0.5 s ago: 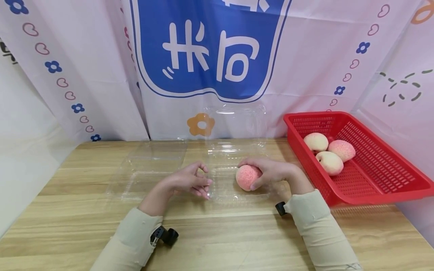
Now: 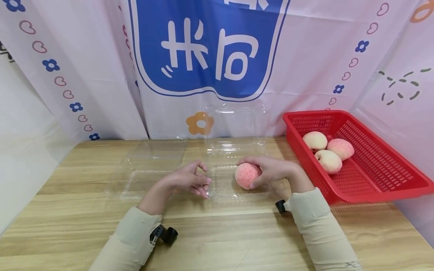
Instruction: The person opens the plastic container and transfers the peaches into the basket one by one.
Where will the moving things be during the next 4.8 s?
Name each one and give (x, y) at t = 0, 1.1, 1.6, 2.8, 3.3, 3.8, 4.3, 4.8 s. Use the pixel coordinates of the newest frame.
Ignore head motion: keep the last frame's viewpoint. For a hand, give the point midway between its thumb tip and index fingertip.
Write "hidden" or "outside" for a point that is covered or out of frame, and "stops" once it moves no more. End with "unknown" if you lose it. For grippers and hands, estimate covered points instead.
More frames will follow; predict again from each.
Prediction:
pink peach: (247, 175) (255, 163) (269, 153) (333, 132) (350, 138) (356, 146) (354, 151) (357, 154)
right hand: (237, 176) (244, 164) (257, 154) (323, 132) (339, 136) (343, 145) (343, 150) (346, 153)

